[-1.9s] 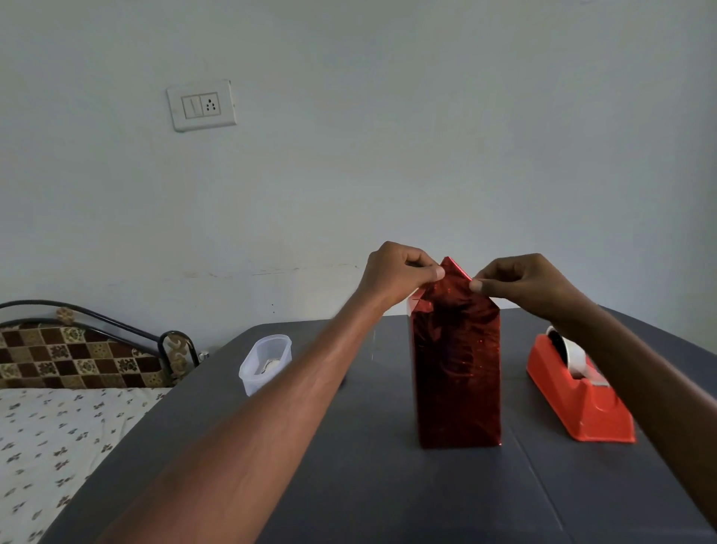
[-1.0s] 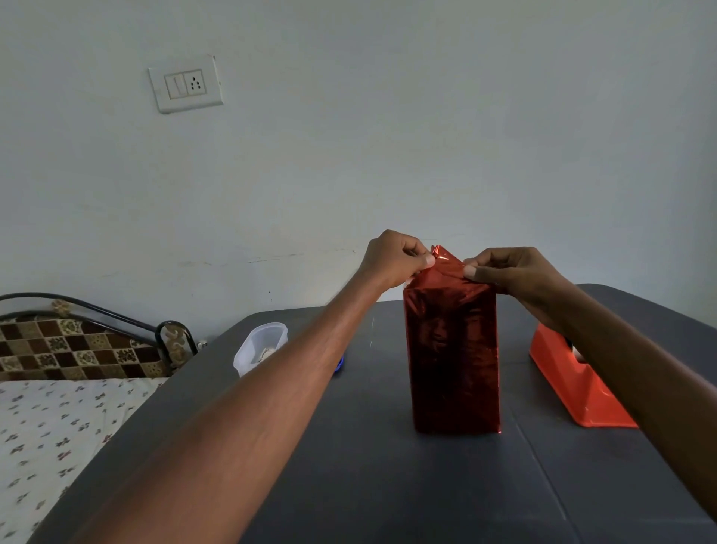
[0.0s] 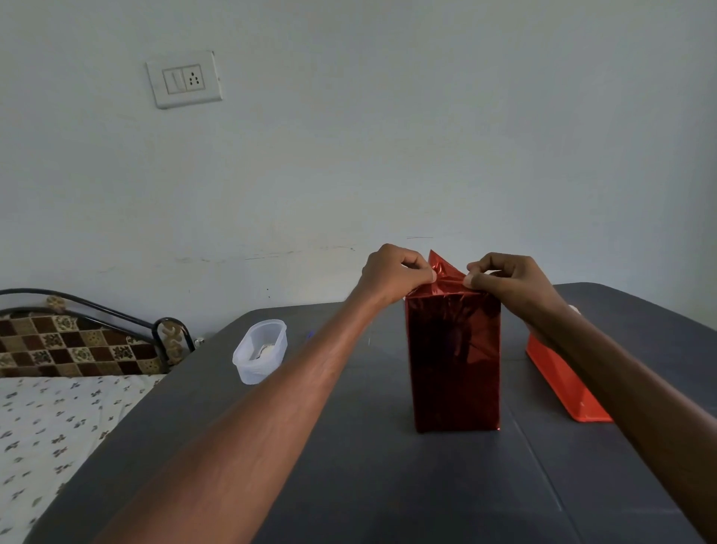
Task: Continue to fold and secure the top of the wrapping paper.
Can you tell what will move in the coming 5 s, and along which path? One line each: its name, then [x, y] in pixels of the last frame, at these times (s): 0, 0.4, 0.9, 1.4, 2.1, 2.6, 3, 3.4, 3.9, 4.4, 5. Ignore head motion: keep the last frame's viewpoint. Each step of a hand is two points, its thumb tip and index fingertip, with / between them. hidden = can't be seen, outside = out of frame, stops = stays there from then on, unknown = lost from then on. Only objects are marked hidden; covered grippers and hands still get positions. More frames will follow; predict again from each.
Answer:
piece of clear tape: hidden hidden hidden hidden hidden hidden hidden [611, 377] [607, 377] [475, 269] [466, 282]
left hand: [433, 275]/[430, 279] [435, 279]/[435, 274] [437, 285]/[437, 269] [448, 269]/[451, 278] [471, 306]/[455, 270] [472, 310]/[456, 272] [472, 310]/[455, 275] [476, 313]/[456, 277] [473, 315]/[455, 276] [469, 322]/[450, 283] [469, 320]/[452, 280]
right hand: [466, 282]/[470, 286] [470, 281]/[472, 285] [475, 283]/[458, 282] [475, 280]/[459, 278] [572, 328]/[571, 336] [607, 358]/[611, 360] [624, 361]/[619, 378] [619, 387]/[613, 394] [599, 377]/[601, 388] [477, 260]/[496, 279] [468, 278]/[495, 294]

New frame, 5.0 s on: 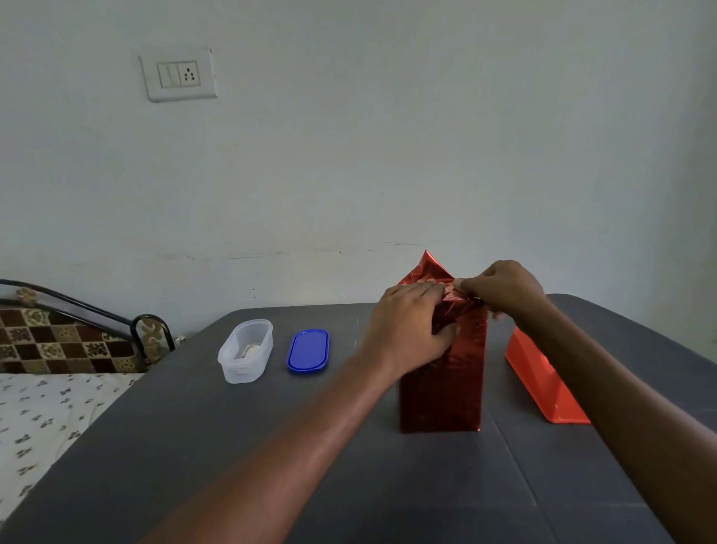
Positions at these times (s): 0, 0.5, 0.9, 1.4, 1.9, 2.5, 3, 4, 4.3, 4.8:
piece of clear tape: hidden hidden hidden hidden hidden hidden hidden hidden [584, 360] [573, 395]
right hand: [455, 283]/[479, 300] [445, 288]/[453, 297] [460, 291]/[454, 301] [465, 293]/[461, 301] [460, 280]/[454, 296] [548, 332]/[555, 338] [578, 359]/[579, 360] [580, 359]/[586, 356] [590, 366]/[596, 359] [578, 396]/[597, 398]

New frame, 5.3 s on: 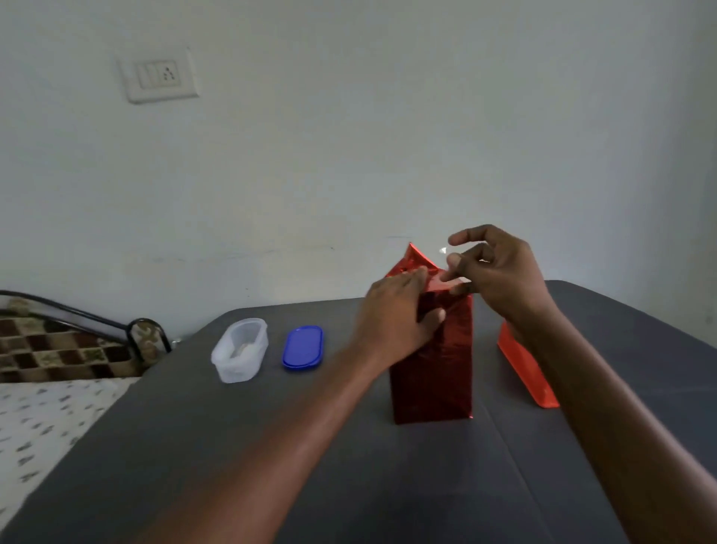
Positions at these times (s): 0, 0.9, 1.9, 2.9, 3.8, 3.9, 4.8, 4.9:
box wrapped in red foil paper: [431, 349] [428, 347] [429, 350] [418, 352] [411, 348] stops
piece of clear tape: [446, 250] [429, 264] [415, 284] hidden hidden hidden hidden hidden
left hand: [442, 308]/[420, 272] [424, 260]/[415, 246] [404, 279]/[376, 254] [372, 251]/[379, 238] [407, 249]/[407, 248] [408, 254]/[408, 254] [396, 273]/[400, 263] [385, 259]/[395, 256]
right hand: [456, 259]/[456, 248] [430, 261]/[436, 248] [426, 276]/[427, 270] [405, 307]/[421, 286] [429, 285]/[430, 292] [430, 281]/[431, 292] [439, 280]/[417, 280] [439, 279]/[418, 280]

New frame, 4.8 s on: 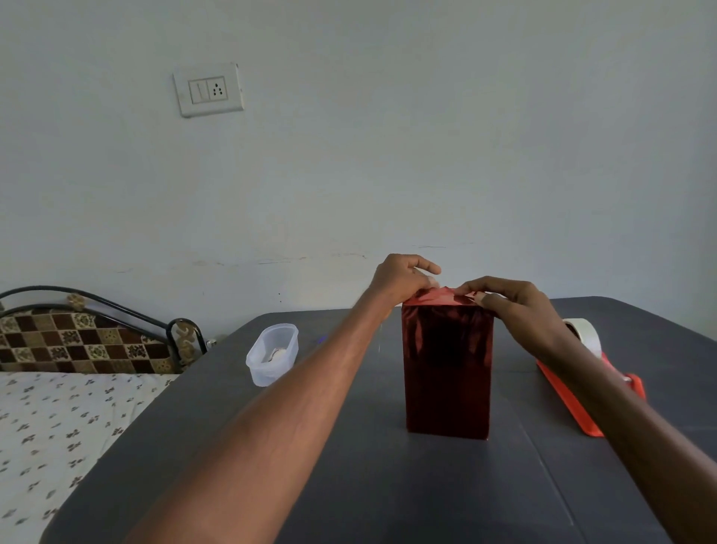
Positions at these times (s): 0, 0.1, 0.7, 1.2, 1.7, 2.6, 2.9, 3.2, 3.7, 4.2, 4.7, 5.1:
box wrapped in red foil paper: [448, 365] [448, 365] [442, 360] [453, 358] [451, 357] [453, 358] [466, 362] stops
piece of clear tape: hidden hidden hidden hidden hidden [619, 393] [512, 278] [460, 281] [455, 285] hidden hidden hidden
left hand: [434, 285]/[437, 275] [423, 271]/[433, 268] [444, 294]/[443, 284] [460, 292]/[459, 282] [460, 292]/[459, 284] [462, 293]/[460, 284] [469, 297]/[460, 293] [464, 296]/[457, 292] [465, 293]/[459, 300] [463, 290]/[451, 292] [457, 289]/[453, 284] [437, 292]/[445, 291]
right hand: [481, 294]/[457, 293] [481, 294]/[458, 294] [539, 301]/[522, 311] [613, 366]/[620, 371] [633, 362]/[630, 375] [613, 394]/[611, 406] [525, 278]/[524, 285] [463, 275]/[462, 278] [455, 283]/[464, 286] [466, 288]/[468, 299] stops

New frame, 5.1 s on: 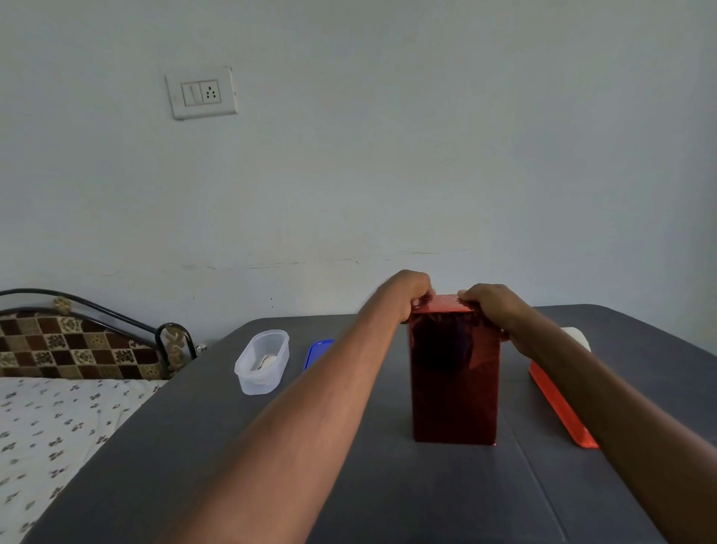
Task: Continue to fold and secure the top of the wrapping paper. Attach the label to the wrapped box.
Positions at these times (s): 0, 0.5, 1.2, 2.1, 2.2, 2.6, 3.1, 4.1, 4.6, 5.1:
box wrapped in red foil paper: [454, 370] [453, 370] [455, 365] [424, 399] stops
small white gift label: hidden hidden hidden hidden hidden hidden [250, 368] [262, 369] [248, 349] [322, 326]
left hand: [429, 300]/[437, 299] [452, 283]/[429, 305] [429, 354]/[405, 317] [391, 369]/[375, 388] [388, 366]/[372, 387] [278, 350]/[273, 346] [223, 371]/[241, 373] [259, 354]/[259, 362] [244, 326]/[254, 326] [298, 323]/[298, 319]
right hand: [462, 292]/[460, 308] [463, 294]/[458, 308] [497, 326]/[490, 335] [435, 368]/[449, 396] [435, 359]/[452, 390] [306, 366]/[331, 349] [248, 405]/[284, 364] [251, 404]/[279, 382] [263, 389]/[285, 372] [329, 332]/[322, 341]

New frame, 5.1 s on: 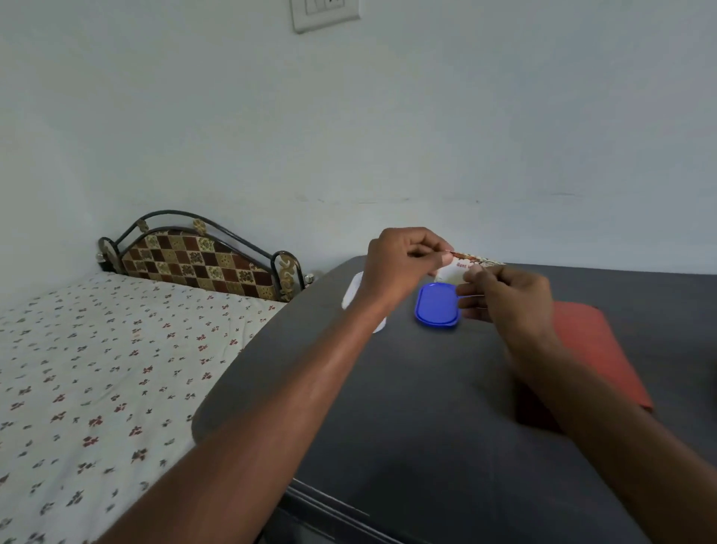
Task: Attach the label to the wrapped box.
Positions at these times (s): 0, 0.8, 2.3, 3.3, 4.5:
small white gift label: [466, 266] [612, 260] [598, 282] [618, 259] [633, 271]
left hand: [441, 258]/[441, 254] [601, 267]/[591, 275] [585, 278]/[585, 281] [608, 282]/[610, 272] [625, 280]/[625, 276]
right hand: [473, 273]/[464, 282] [613, 275]/[612, 282] [616, 281]/[607, 289] [634, 276]/[612, 287] [636, 274]/[622, 290]

